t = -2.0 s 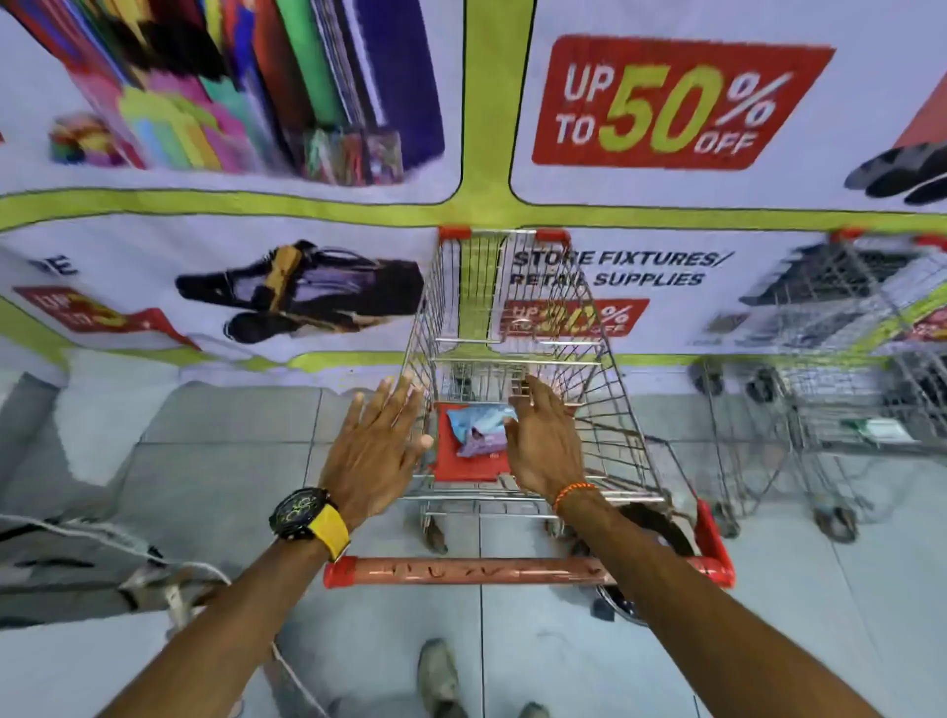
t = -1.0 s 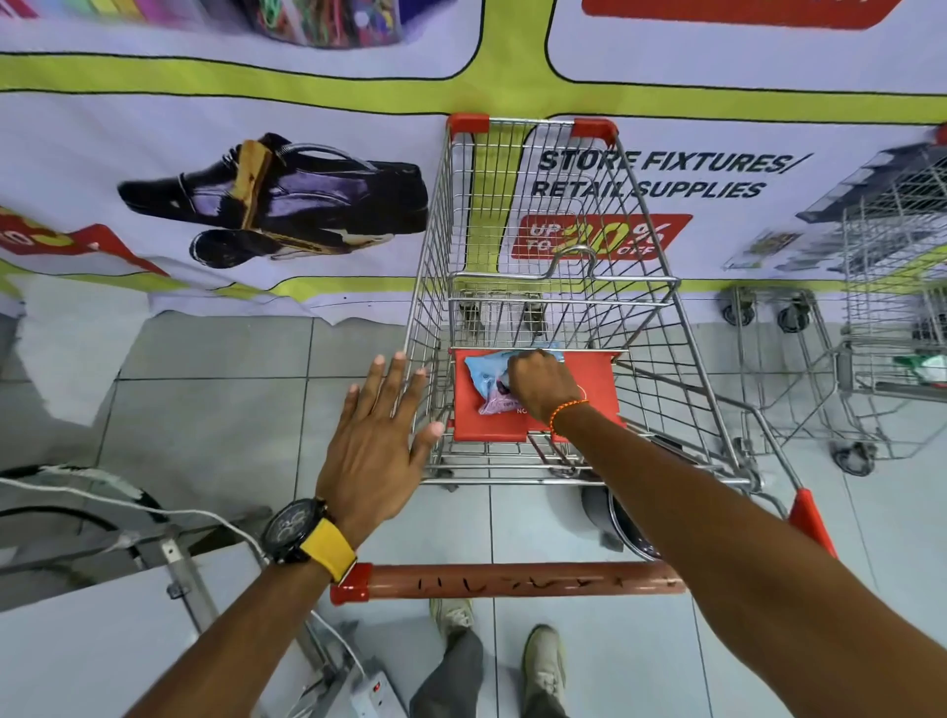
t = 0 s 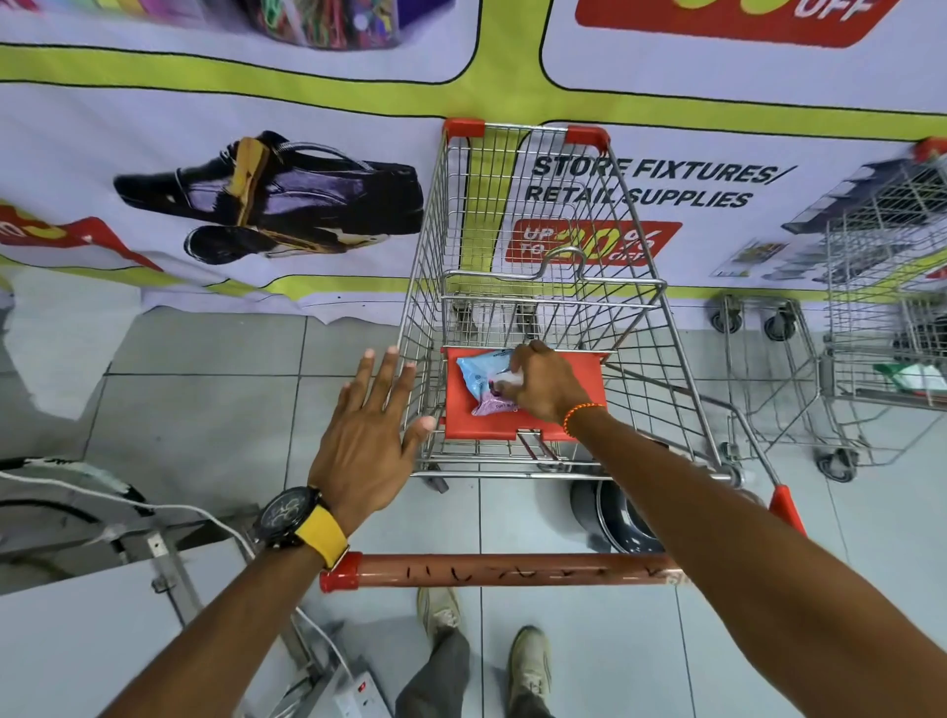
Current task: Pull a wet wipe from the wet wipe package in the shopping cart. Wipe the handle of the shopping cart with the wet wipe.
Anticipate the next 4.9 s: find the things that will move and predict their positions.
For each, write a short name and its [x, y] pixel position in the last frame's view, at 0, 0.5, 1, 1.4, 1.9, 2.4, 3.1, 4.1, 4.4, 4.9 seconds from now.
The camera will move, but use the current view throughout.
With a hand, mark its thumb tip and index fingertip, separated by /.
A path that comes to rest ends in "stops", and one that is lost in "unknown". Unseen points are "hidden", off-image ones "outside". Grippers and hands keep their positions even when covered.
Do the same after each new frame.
white wet wipe: [506, 380] [515, 368] [517, 404] [551, 476] [578, 543] [507, 562] [543, 573] [590, 583] [527, 578] [801, 596]
left hand: [428, 416]/[406, 359] [433, 419]/[411, 363] [475, 440]/[448, 379] [504, 460]/[501, 469] [489, 508]/[482, 509] [434, 533]/[422, 530] [399, 481]/[401, 433] [383, 481]/[384, 429] [386, 484]/[389, 432] [386, 482]/[391, 432]
right hand: [500, 387]/[517, 372] [533, 358]/[531, 359] [549, 358]/[548, 356] [583, 405]/[571, 412] [631, 483]/[616, 484] [580, 507]/[579, 486] [414, 575]/[416, 545] [484, 576]/[479, 534] [421, 581]/[420, 545] [696, 569]/[669, 536]

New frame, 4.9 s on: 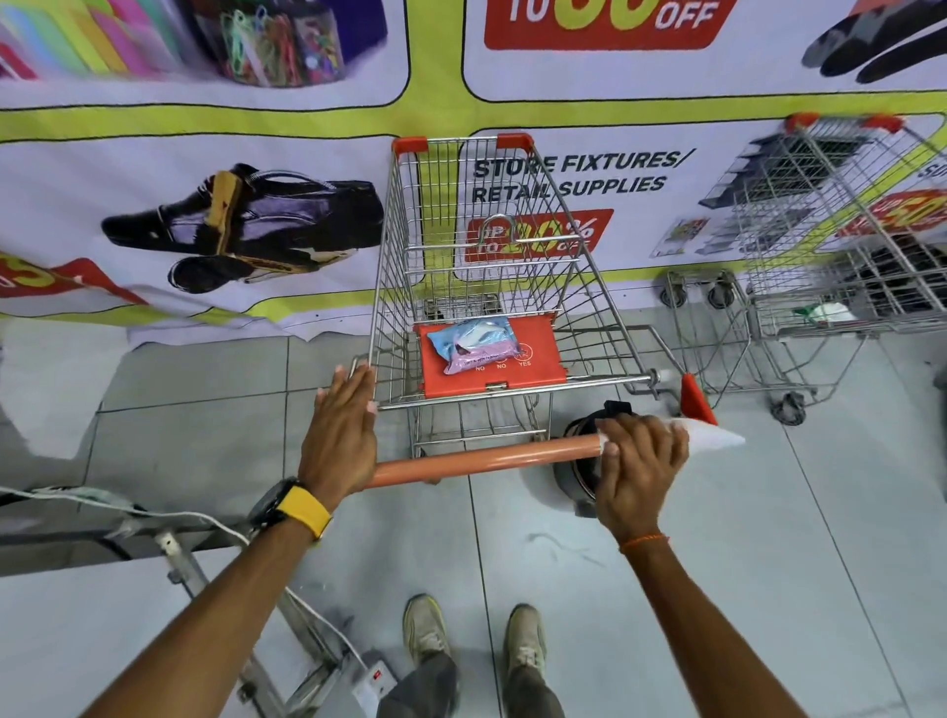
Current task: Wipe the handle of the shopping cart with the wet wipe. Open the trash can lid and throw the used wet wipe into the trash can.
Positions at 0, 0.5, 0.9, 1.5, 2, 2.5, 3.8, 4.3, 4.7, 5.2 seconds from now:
white wet wipe: [692, 437] [511, 458] [697, 442] [573, 444] [578, 444] [669, 436] [783, 474] [823, 485] [822, 486] [793, 472]
left hand: [368, 402]/[369, 367] [362, 402]/[362, 366] [367, 403]/[364, 367] [364, 397]/[362, 363] [366, 395]/[361, 364] [365, 393]/[357, 363] [551, 398]/[511, 352] [737, 380]/[712, 331] [746, 394]/[726, 353] [748, 383]/[721, 346]
right hand: [616, 434]/[599, 420] [432, 469]/[424, 443] [619, 434]/[604, 418] [498, 453]/[490, 436] [496, 449]/[484, 431] [596, 430]/[578, 424] [826, 453]/[807, 457] [830, 495]/[823, 483] [822, 503]/[827, 495] [801, 496]/[800, 491]

